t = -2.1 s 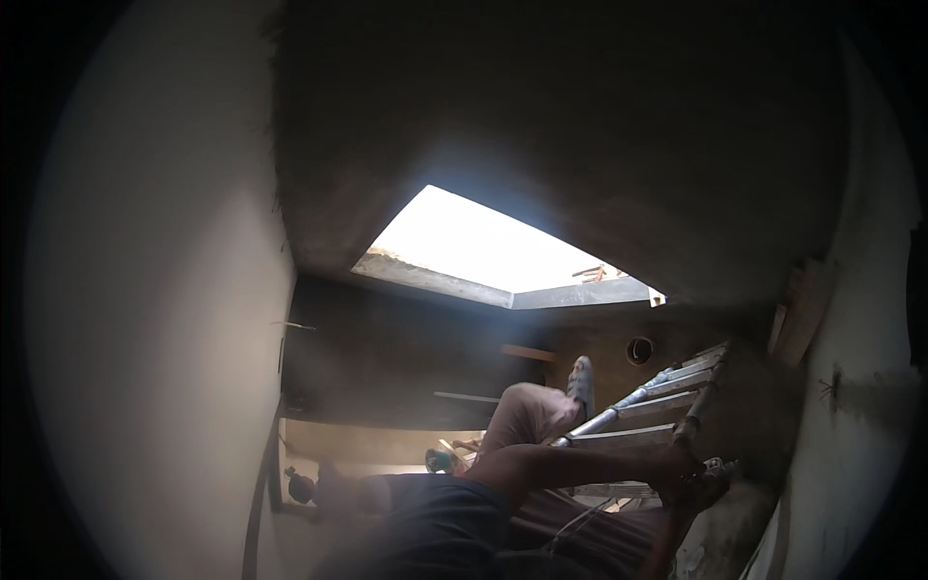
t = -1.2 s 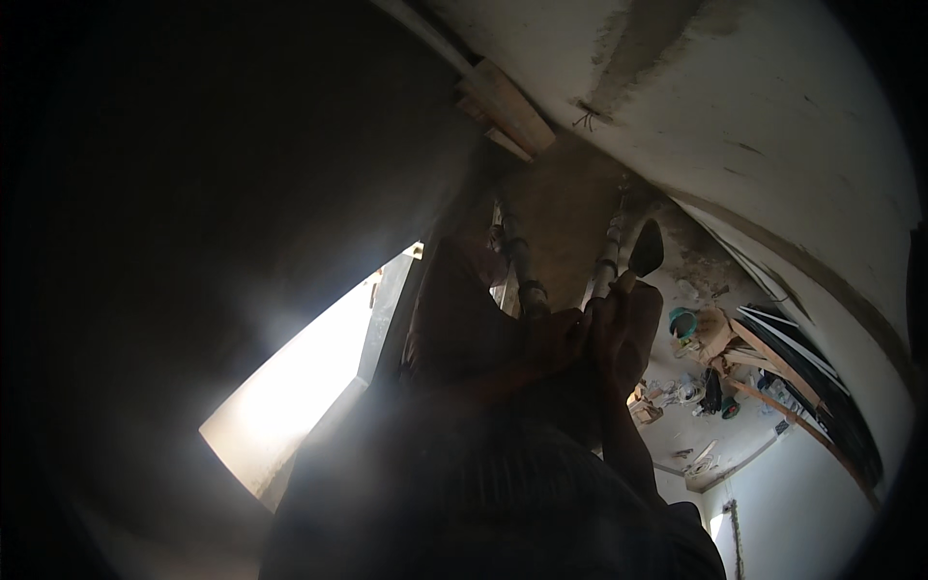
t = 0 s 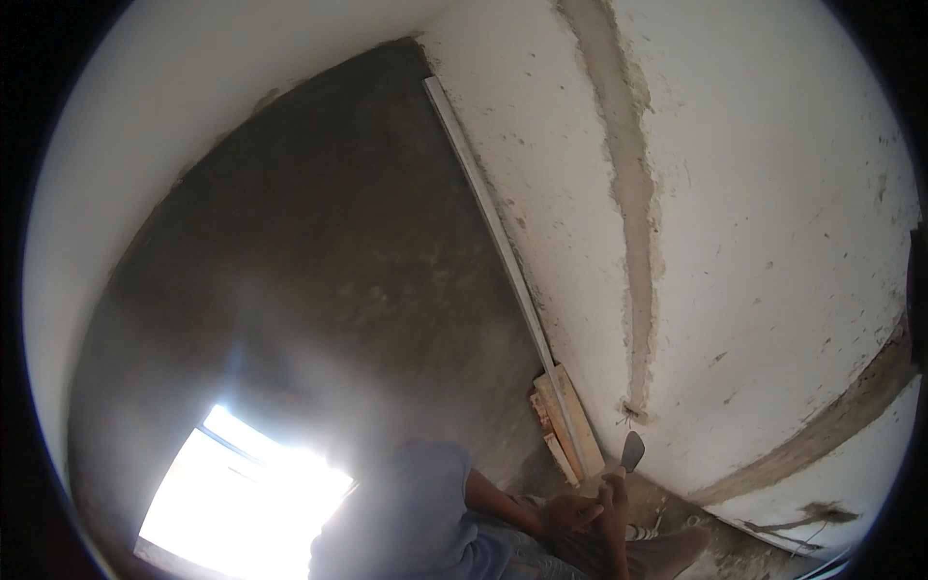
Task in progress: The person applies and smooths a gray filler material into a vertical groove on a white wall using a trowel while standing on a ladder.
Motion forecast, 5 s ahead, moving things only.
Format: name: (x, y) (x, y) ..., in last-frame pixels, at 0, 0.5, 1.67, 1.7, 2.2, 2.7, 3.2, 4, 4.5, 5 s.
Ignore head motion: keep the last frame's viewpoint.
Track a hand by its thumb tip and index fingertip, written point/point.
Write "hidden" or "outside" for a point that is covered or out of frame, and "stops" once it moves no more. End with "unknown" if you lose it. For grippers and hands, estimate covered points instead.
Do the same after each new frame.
metal trowel with wooden handle: (632, 454) (637, 456) (658, 459) (666, 456) (683, 464) (651, 506) (661, 131) (570, 5) (563, 15) (571, 24)
left hand: (599, 509)/(599, 513) (602, 509)/(594, 511) (602, 13)/outside (602, 13)/outside (631, 10)/outside (539, 16)/outside (497, 28)/(475, 9) unknown
right hand: (605, 489)/(605, 481) (609, 486)/(608, 478) (640, 491)/(645, 497) (644, 493)/(648, 497) (651, 515)/(651, 509) (641, 506)/(649, 504) (695, 177)/(720, 163) (614, 9)/outside (611, 16)/outside (614, 30)/(623, 3)

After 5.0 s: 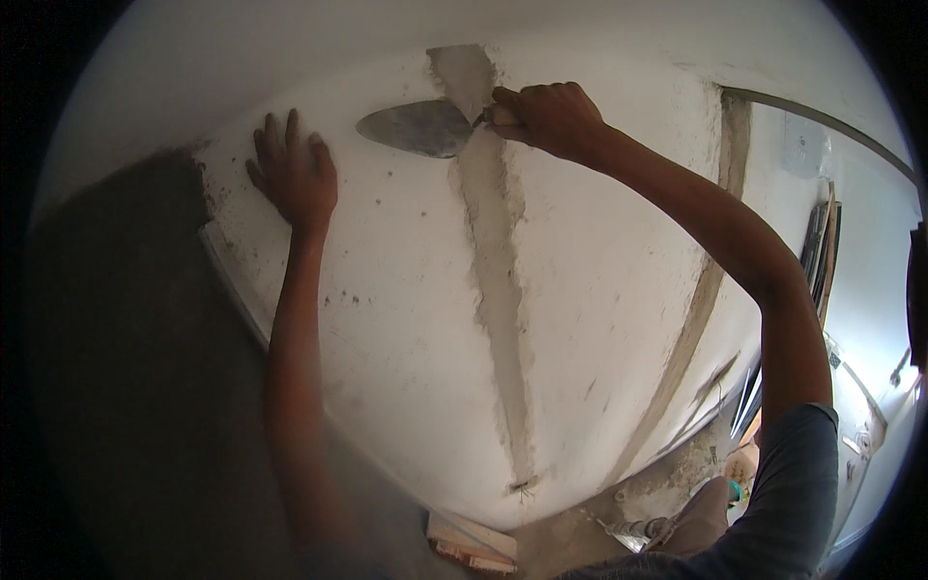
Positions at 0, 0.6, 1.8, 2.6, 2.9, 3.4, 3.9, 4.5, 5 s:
metal trowel with wooden handle: (429, 129) (529, 142) (523, 104) (498, 93) (501, 115) (511, 108) (524, 193) (523, 194) (511, 127)
left hand: (313, 139)/(290, 112) (311, 139)/(285, 112) (321, 133)/(292, 107) (350, 182)/(313, 146) (349, 186)/(318, 149) (374, 190)/(345, 150) (363, 196)/(336, 156) stops
right hand: (495, 136)/(499, 107) (537, 193)/(536, 194) (546, 147)/(542, 134) (535, 138)/(536, 136) (531, 165)/(534, 155) (541, 164)/(547, 154) (551, 225)/(555, 218) (550, 224)/(558, 216) (539, 181)/(548, 171)

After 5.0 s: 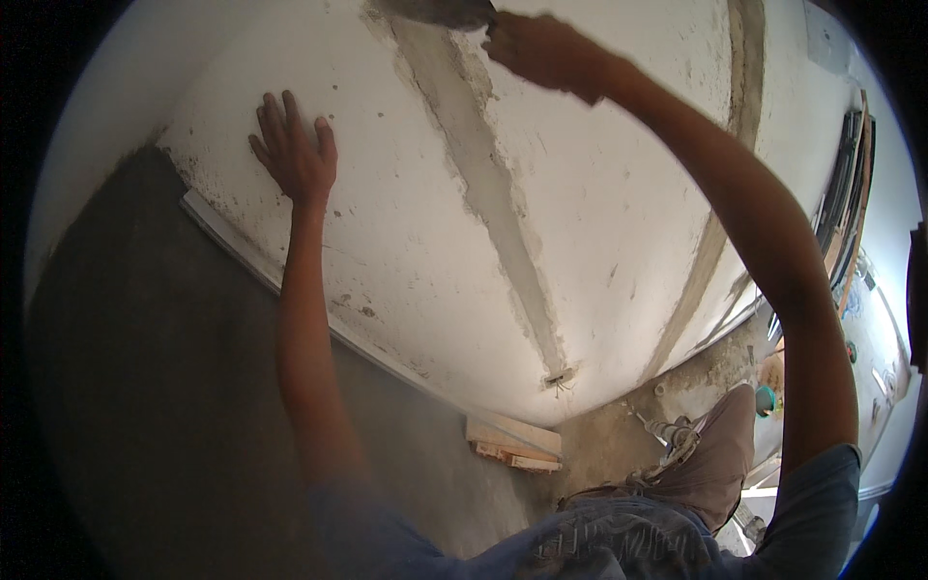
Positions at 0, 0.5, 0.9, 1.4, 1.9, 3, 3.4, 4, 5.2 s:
metal trowel with wooden handle: (452, 12) outside outside (449, 44) (440, 60) (433, 68) (444, 65) outside (406, 21)
right hand: (496, 59)/(509, 47) (447, 25)/(460, 19) (463, 31)/(481, 28) (488, 80)/(504, 75) (482, 80)/(501, 76) (476, 88)/(491, 80) (482, 89)/(499, 81) (439, 36)/(456, 28) (429, 65)/(447, 56)

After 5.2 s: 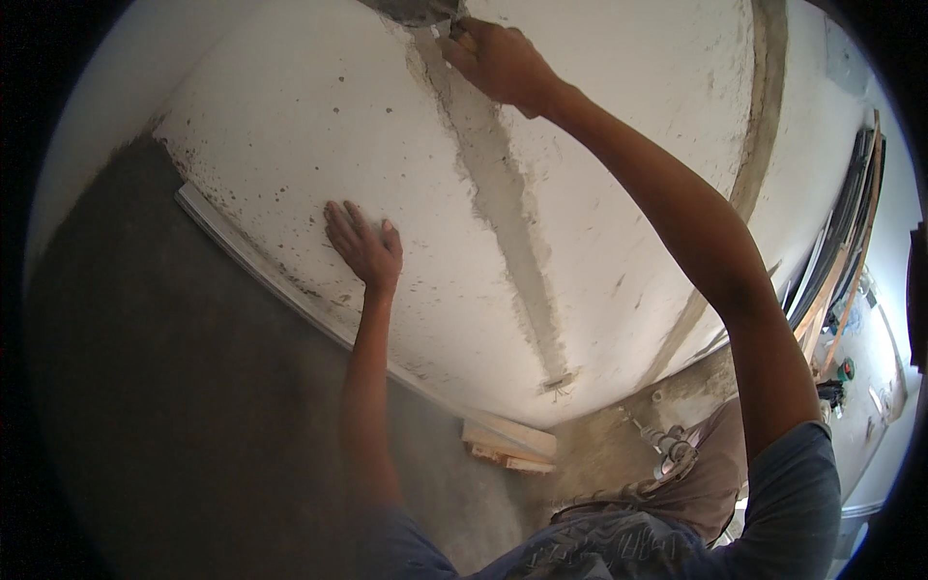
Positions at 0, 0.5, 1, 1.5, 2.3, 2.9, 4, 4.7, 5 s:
metal trowel with wooden handle: (423, 10) (442, 42) (430, 44) (472, 117) (472, 159) (483, 136) (472, 116) (525, 168) (527, 168)
left hand: (386, 220)/(344, 200) (387, 219)/(349, 199) (383, 224)/(352, 203) (385, 227)/(352, 203) (391, 242)/(352, 224) (394, 241)/(354, 223) (392, 247)/(357, 229) (444, 255)/(436, 240) (559, 225)/(568, 216)
right hand: (447, 58)/(465, 50) (472, 93)/(485, 75) (464, 98)/(480, 83) (493, 156)/(505, 146) (498, 198)/(512, 190) (499, 185)/(510, 177) (496, 184)/(508, 174) (528, 234)/(541, 227) (544, 235)/(546, 224)

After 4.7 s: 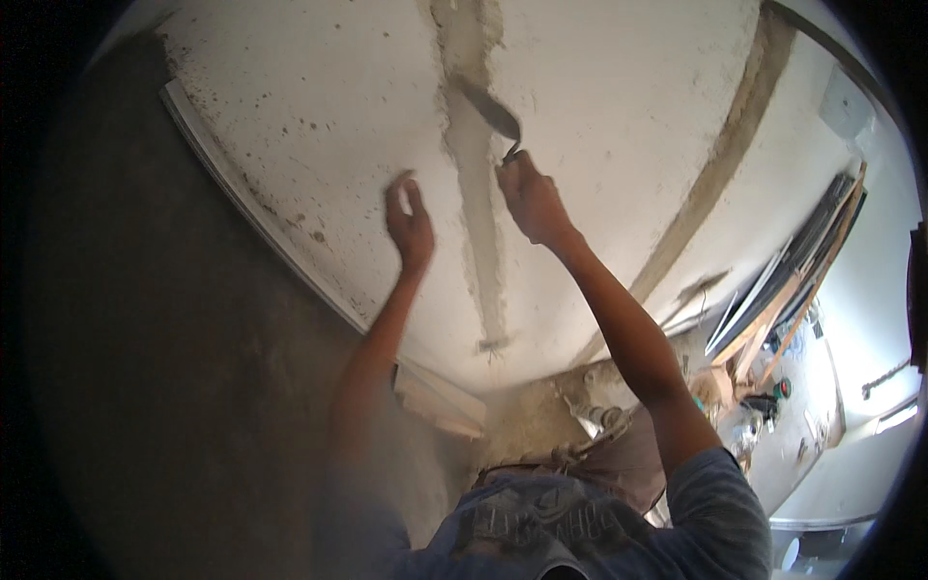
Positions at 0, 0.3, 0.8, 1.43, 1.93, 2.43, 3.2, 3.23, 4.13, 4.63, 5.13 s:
metal trowel with wooden handle: (496, 116) (498, 116) (474, 151) (494, 148) (492, 79) (474, 98) (511, 122) (525, 129) (455, 138) (487, 114) (485, 193)
left hand: (400, 191)/(394, 177) (520, 173)/(529, 171) (512, 186)/(524, 181) (523, 194)/(539, 191) (340, 143)/(323, 134) (294, 60)/(271, 35) (292, 62)/(266, 38) (293, 63)/(266, 38) (318, 93)/(289, 56) (325, 108)/(299, 69) (327, 102)/(306, 66)
right hand: (488, 178)/(501, 175) (503, 181)/(507, 172) (495, 193)/(507, 191) (508, 211)/(519, 200) (476, 140)/(477, 146) (455, 152)/(460, 157) (457, 170)/(465, 171) (460, 170)/(468, 171) (436, 188)/(446, 189) (476, 181)/(487, 176) (498, 232)/(510, 225)

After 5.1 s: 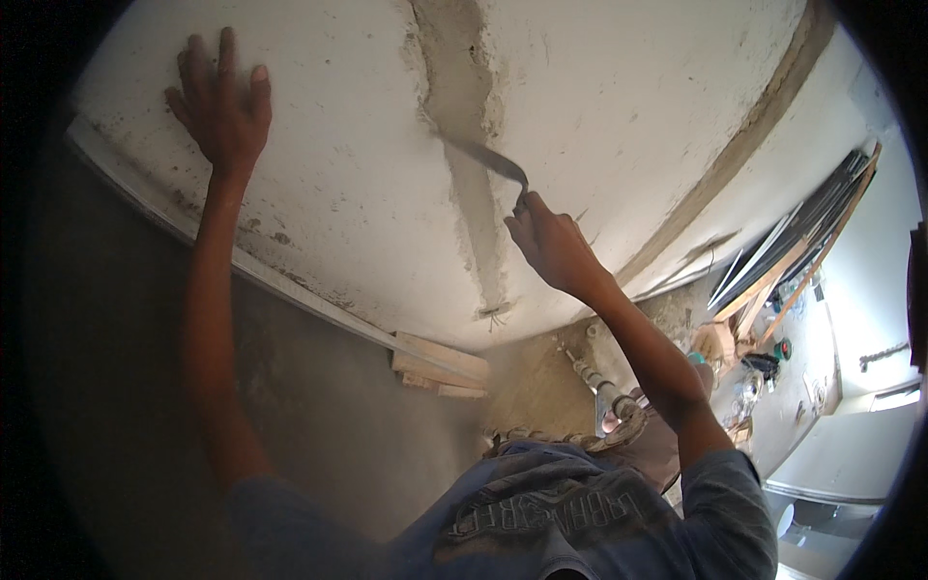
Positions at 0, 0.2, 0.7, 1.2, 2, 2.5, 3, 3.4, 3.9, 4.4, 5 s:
metal trowel with wooden handle: (493, 161) (495, 142) (504, 142) (502, 152) (492, 105) (494, 168) (512, 130) (521, 116) (525, 113) (470, 113) (486, 77)
left hand: (266, 67)/(229, 29) (265, 65)/(229, 27) (270, 58)/(232, 24) (264, 63)/(223, 34) (260, 77)/(216, 47) stops
right hand: (512, 213)/(526, 201) (509, 207)/(524, 197) (524, 183)/(538, 178) (523, 207)/(541, 200) (458, 164)/(466, 164) (505, 213)/(520, 208) (507, 195)/(519, 201) (484, 178)/(484, 183) (475, 167)/(475, 170) (466, 171)/(473, 184) (477, 147)/(491, 154)

